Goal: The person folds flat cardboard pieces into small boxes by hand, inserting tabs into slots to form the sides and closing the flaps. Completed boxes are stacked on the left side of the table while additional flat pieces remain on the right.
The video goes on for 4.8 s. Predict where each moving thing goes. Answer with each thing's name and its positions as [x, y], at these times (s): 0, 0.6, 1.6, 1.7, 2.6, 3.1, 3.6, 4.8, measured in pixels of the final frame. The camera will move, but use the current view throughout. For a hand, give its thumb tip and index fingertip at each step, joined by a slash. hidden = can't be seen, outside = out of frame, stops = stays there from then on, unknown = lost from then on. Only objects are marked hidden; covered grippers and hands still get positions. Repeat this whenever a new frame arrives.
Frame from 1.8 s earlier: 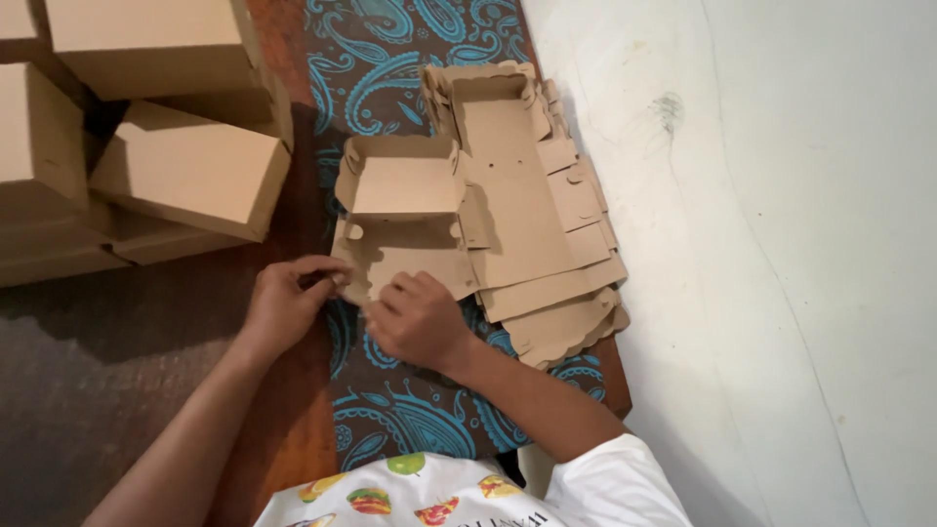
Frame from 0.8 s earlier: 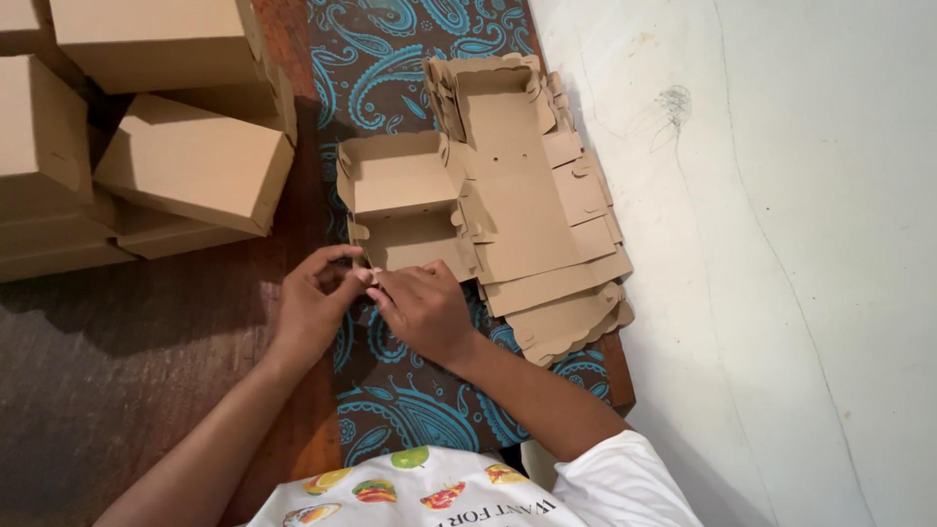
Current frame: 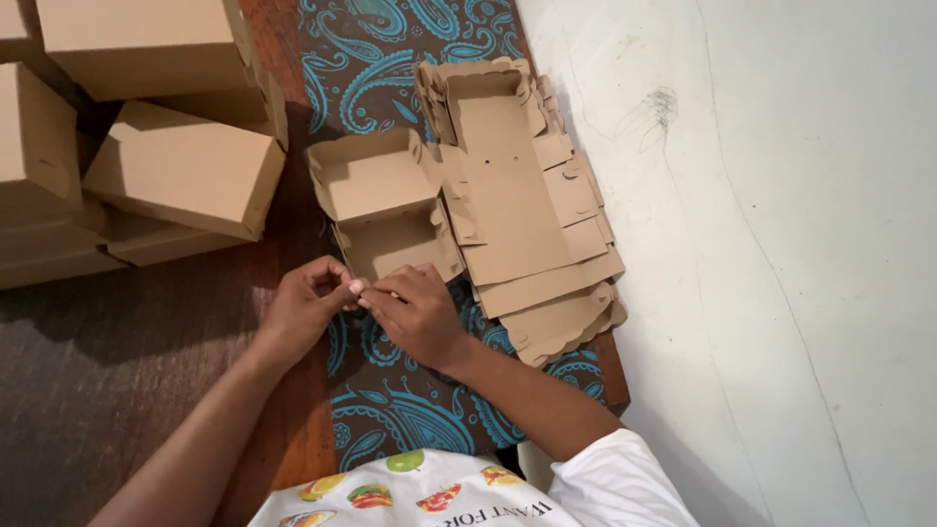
small brown cardboard box: [387, 214] [394, 231] [399, 229] [397, 232] [390, 256] [384, 248] stops
left hand: [365, 286]/[355, 287] [343, 285]/[335, 295] [336, 281]/[326, 285] [327, 275]/[321, 280] [327, 276]/[314, 280] [344, 288]/[338, 236] stops
right hand: [363, 293]/[361, 295] [366, 312]/[368, 293] [459, 233]/[459, 200] [458, 240]/[457, 201] [449, 273]/[422, 244] [447, 280]/[406, 261] [413, 299]/[398, 266] [429, 288]/[411, 270]

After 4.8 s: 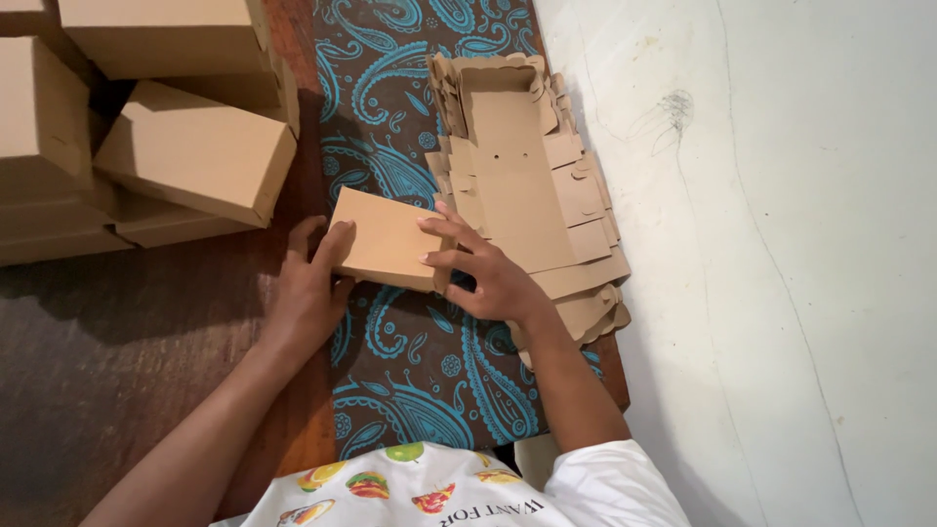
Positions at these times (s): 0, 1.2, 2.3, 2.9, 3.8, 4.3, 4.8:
small brown cardboard box: [389, 239] [397, 234] [364, 159] [393, 200] [403, 226] [415, 266] [418, 274]
left hand: [351, 281]/[350, 226] [376, 283]/[356, 218] [357, 271]/[309, 212] [365, 271]/[315, 209] [357, 231]/[344, 182] [351, 271]/[366, 234] [355, 307]/[373, 256]
right hand: [438, 280]/[422, 262] [412, 294]/[400, 232] [418, 185]/[419, 152] [435, 275]/[424, 207] [473, 204]/[471, 163] [472, 257]/[461, 226] [466, 300]/[455, 263]

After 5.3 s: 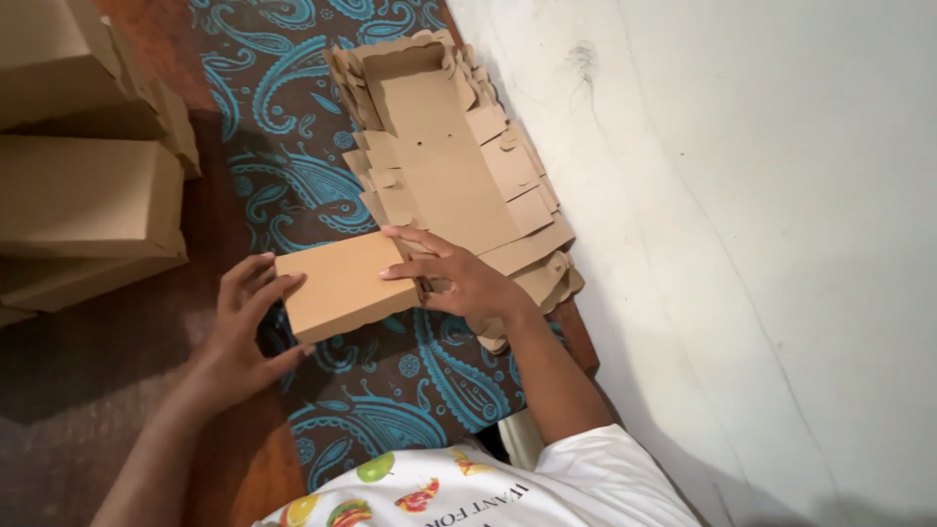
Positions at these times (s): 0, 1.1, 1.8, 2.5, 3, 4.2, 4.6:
small brown cardboard box: [347, 285] [335, 285] [314, 210] [63, 164] [45, 158] stops
flat die-cut cardboard box blank: [445, 164] [445, 164] [445, 164] [445, 164] [445, 164] [445, 164] [483, 118]
left hand: [310, 353]/[300, 275] [304, 355]/[290, 284] [278, 348]/[199, 236] [299, 352]/[310, 321] [304, 356]/[316, 310] [311, 351]/[321, 304] [306, 345]/[323, 306]
right hand: [406, 303]/[383, 272] [406, 316]/[395, 286] [404, 257]/[399, 214] [133, 260]/[114, 148] [155, 226]/[116, 125] [478, 172]/[473, 163] [546, 131]/[538, 117]

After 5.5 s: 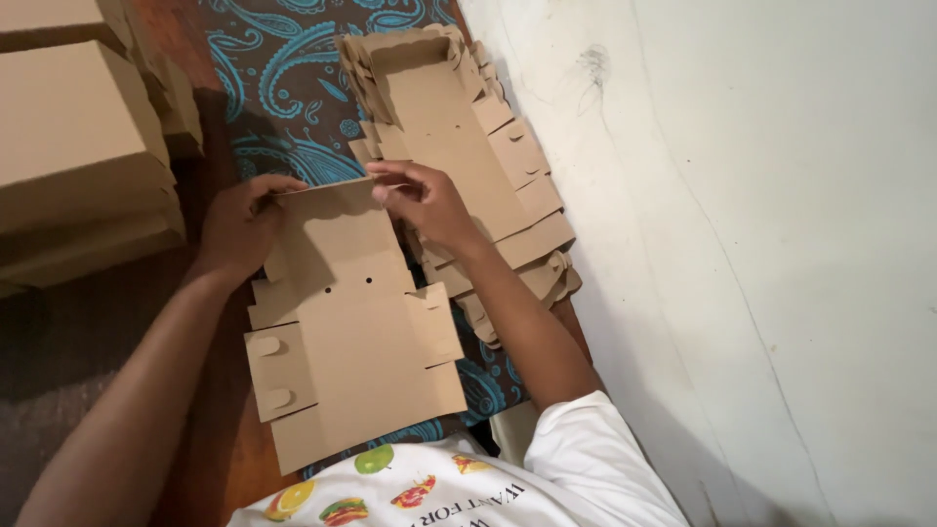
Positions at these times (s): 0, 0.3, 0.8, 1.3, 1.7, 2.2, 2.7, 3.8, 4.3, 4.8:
flat die-cut cardboard box blank: [356, 315] [359, 323] [353, 325] [353, 325] [342, 301] [372, 311] [363, 328] [361, 327] [358, 326] [352, 330]
left hand: [275, 208]/[304, 186] [286, 210]/[303, 195] [371, 243]/[390, 216] [358, 239]/[379, 198] [319, 204]/[318, 177] [313, 213]/[305, 188] [331, 223]/[324, 200] [308, 210]/[306, 227] [273, 208]/[269, 192] [330, 259]/[297, 196]
right hand: [371, 194]/[369, 163] [377, 202]/[379, 175] [376, 202]/[379, 200] [392, 196]/[394, 200] [413, 184]/[416, 183] [421, 185]/[410, 180] [335, 253]/[314, 200] [334, 273]/[315, 201] [340, 268]/[329, 222] [329, 266]/[364, 201]

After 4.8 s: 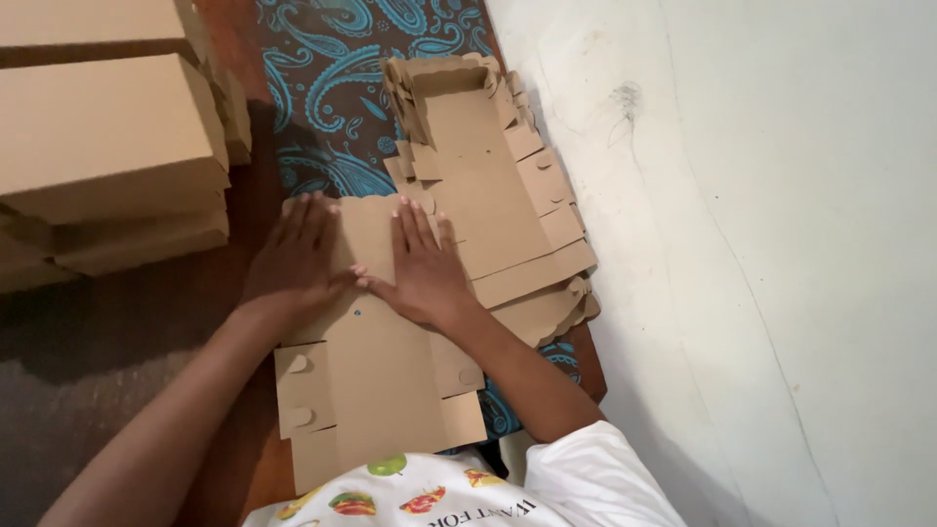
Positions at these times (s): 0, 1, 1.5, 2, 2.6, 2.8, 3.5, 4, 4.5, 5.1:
left hand: [360, 269]/[334, 207] [340, 245]/[348, 209] [344, 288]/[337, 237] [336, 290]/[335, 240] [326, 290]/[332, 248] [325, 290]/[332, 252] [325, 290]/[329, 250] [323, 290]/[330, 251] [330, 290]/[330, 254] [336, 291]/[331, 233]
right hand: [361, 276]/[398, 217] [402, 212]/[396, 215] [395, 271]/[387, 232] [387, 273]/[381, 233] [388, 279]/[384, 240] [388, 280]/[384, 239] [384, 280]/[381, 236] [381, 280]/[376, 236] [381, 280]/[376, 235] [364, 256]/[334, 220]

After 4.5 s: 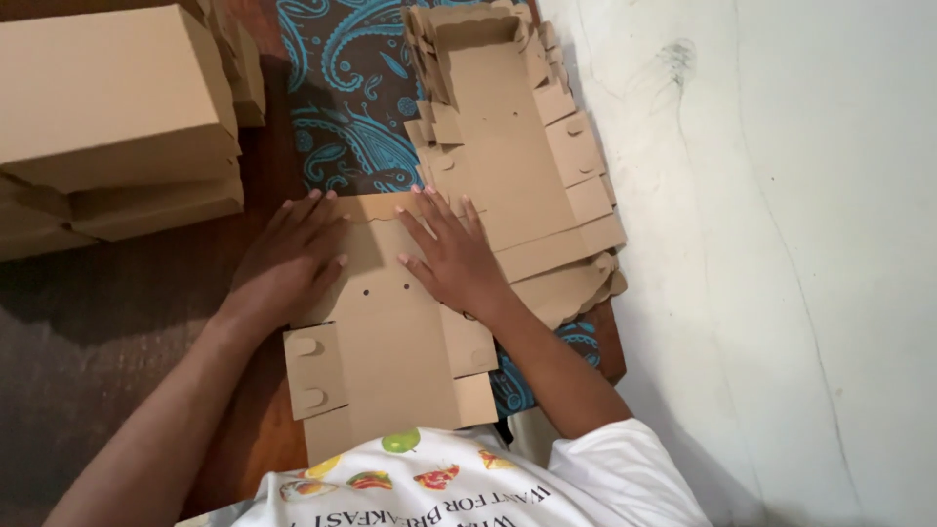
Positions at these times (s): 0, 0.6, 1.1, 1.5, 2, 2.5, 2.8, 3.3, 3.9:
flat die-cut cardboard box blank: [389, 318] [377, 307] [370, 266] [349, 218] [344, 238] [345, 240] [348, 239] [343, 235] [360, 202]
left hand: [346, 262]/[347, 225] [352, 263]/[350, 202] [358, 220]/[359, 175] [405, 248]/[386, 189] [371, 269]/[368, 279] [382, 267]/[376, 283] [394, 271]/[368, 297] [386, 267]/[362, 276] [411, 283]/[387, 222]
right hand: [400, 255]/[397, 208] [383, 229]/[354, 189] [376, 146]/[363, 134] [399, 119]/[367, 101] [338, 218]/[343, 194] [314, 201]/[327, 192] [370, 197]/[363, 173] [386, 272]/[379, 206] [441, 103]/[414, 68]

